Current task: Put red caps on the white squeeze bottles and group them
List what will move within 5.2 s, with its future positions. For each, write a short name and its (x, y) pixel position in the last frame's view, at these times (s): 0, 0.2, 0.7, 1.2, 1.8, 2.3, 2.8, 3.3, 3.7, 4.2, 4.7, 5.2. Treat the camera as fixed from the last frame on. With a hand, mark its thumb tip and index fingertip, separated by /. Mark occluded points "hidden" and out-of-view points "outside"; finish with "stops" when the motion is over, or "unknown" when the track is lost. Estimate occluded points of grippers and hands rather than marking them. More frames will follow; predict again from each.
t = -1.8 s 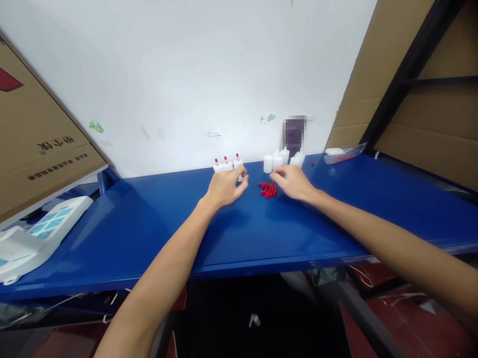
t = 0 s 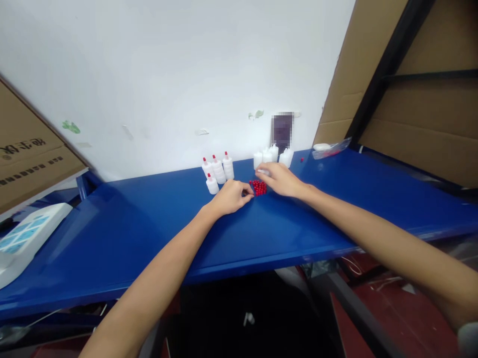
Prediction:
white nozzle bottle top: (264, 172) (264, 171) (260, 179) (263, 180) (256, 175) (208, 173) (209, 170) (224, 172) (236, 173) (252, 174) (210, 176) (208, 175)
small red cap: hidden (252, 193) (253, 177) (250, 176) (248, 174) (203, 165) hidden hidden hidden (245, 173) (205, 165) (205, 167)
left hand: (251, 196)/(254, 198) (251, 195)/(254, 196) (252, 180)/(256, 178) (254, 186)/(260, 183) (247, 174)/(249, 173) (204, 170)/(207, 168) (218, 165)/(221, 163) (250, 184)/(258, 179) (250, 186)/(259, 181) (242, 172)/(245, 169) (205, 166)/(207, 162) (265, 245)/(270, 249)
right hand: (258, 173)/(258, 177) (258, 172)/(257, 176) (253, 181)/(255, 183) (252, 183)/(259, 192) (254, 176)/(249, 178) (257, 170)/(249, 170) (259, 176)/(252, 180) (253, 187)/(248, 188) (249, 183)/(249, 190) (251, 177)/(244, 173) (273, 157)/(273, 164) (293, 150)/(293, 147)

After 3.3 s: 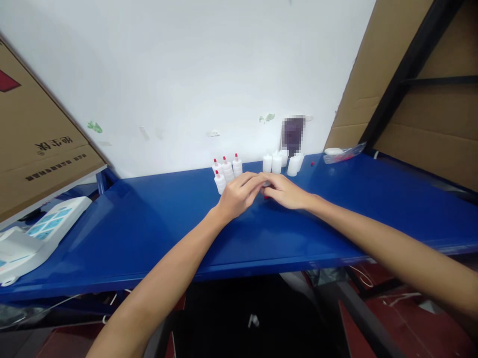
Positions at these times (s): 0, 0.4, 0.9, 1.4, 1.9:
white nozzle bottle top: (234, 173) (246, 174) (262, 176) (220, 176) (218, 175)
small red cap: hidden hidden (255, 175) (215, 165) (216, 167)
left hand: (260, 186)/(268, 181) (259, 188)/(269, 183) (252, 174)/(256, 171) (216, 167)/(217, 162) (275, 246)/(280, 250)
right hand: (262, 189)/(258, 190) (258, 185)/(259, 192) (261, 179)/(254, 175) (283, 160)/(283, 167) (304, 154)/(304, 150)

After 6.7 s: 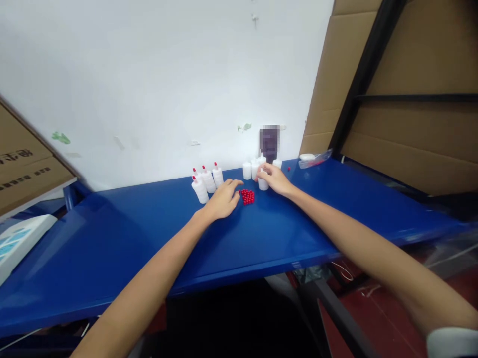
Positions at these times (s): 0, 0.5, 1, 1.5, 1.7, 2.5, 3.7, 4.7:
white nozzle bottle top: (263, 173) (259, 178) stops
left hand: (239, 190)/(245, 184) (236, 180)/(242, 180) (240, 189)/(243, 191) (239, 192)/(242, 192) (237, 195)/(245, 188) (239, 197)/(248, 193) (236, 203)/(240, 200) (242, 199)/(232, 205)
right hand: (257, 173)/(259, 174) (254, 178)/(254, 180) (253, 179)/(253, 182) (252, 183)/(251, 186) stops

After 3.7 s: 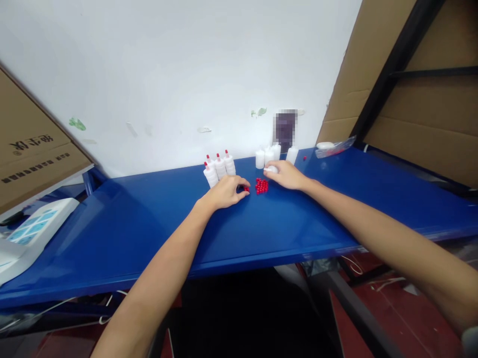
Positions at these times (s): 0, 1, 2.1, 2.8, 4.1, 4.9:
white nozzle bottle top: (272, 170) (272, 170) (271, 170) (263, 174) hidden (248, 189)
small red cap: (246, 188) (246, 188) (246, 188) (254, 174) hidden hidden
left hand: (248, 192)/(251, 189) (254, 188)/(243, 194) (253, 188)/(243, 196) (252, 176)/(247, 183) (259, 190)/(254, 197) (245, 170)/(231, 185)
right hand: (265, 172)/(263, 173) (265, 173)/(263, 173) (264, 173)/(262, 174) (256, 175)/(255, 179) (253, 186)/(263, 193) (263, 164)/(265, 177)

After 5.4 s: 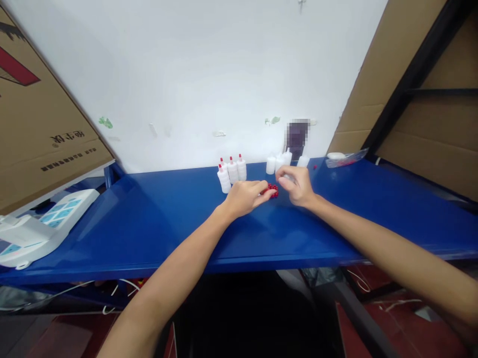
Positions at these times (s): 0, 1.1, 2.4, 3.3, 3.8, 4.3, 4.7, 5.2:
white nozzle bottle top: (287, 178) hidden (285, 173) hidden hidden (273, 184) (260, 183) (261, 183)
left hand: (273, 191)/(262, 196) (271, 194)/(266, 194) (263, 180)/(251, 193) (274, 196)/(264, 198) (271, 195)/(264, 198) (269, 189)/(261, 197) (260, 173)/(247, 188) (265, 174)/(253, 187)
right hand: (275, 179)/(278, 184) (268, 194)/(260, 188) (276, 170)/(277, 180) (268, 196)/(255, 175) (269, 195)/(253, 175) (267, 187)/(261, 170) (277, 171)/(273, 167) (275, 172)/(273, 178)

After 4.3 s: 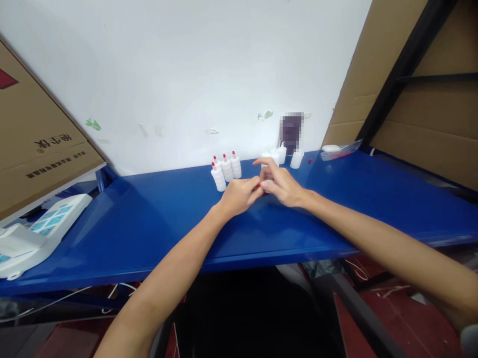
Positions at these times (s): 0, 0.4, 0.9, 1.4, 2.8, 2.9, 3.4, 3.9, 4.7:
white nozzle bottle top: (266, 180) (254, 180) (255, 180) hidden hidden hidden hidden hidden hidden
white nozzle bottle top: hidden hidden hidden hidden (283, 173) (282, 166) (267, 171) stops
left hand: (263, 186)/(255, 194) (253, 169)/(241, 186) (258, 170)/(247, 184) (264, 174)/(253, 185) (264, 183)/(269, 180) (264, 180)/(267, 177) (262, 176)/(262, 172) (264, 179)/(264, 177) (258, 174)/(260, 174)
right hand: (261, 183)/(253, 167) (270, 167)/(266, 163) (268, 168)/(266, 174) (271, 166)/(266, 164) (278, 177)/(285, 175) (277, 171)/(282, 166) (269, 178)/(261, 169) (266, 183)/(261, 176) (259, 176)/(265, 182)

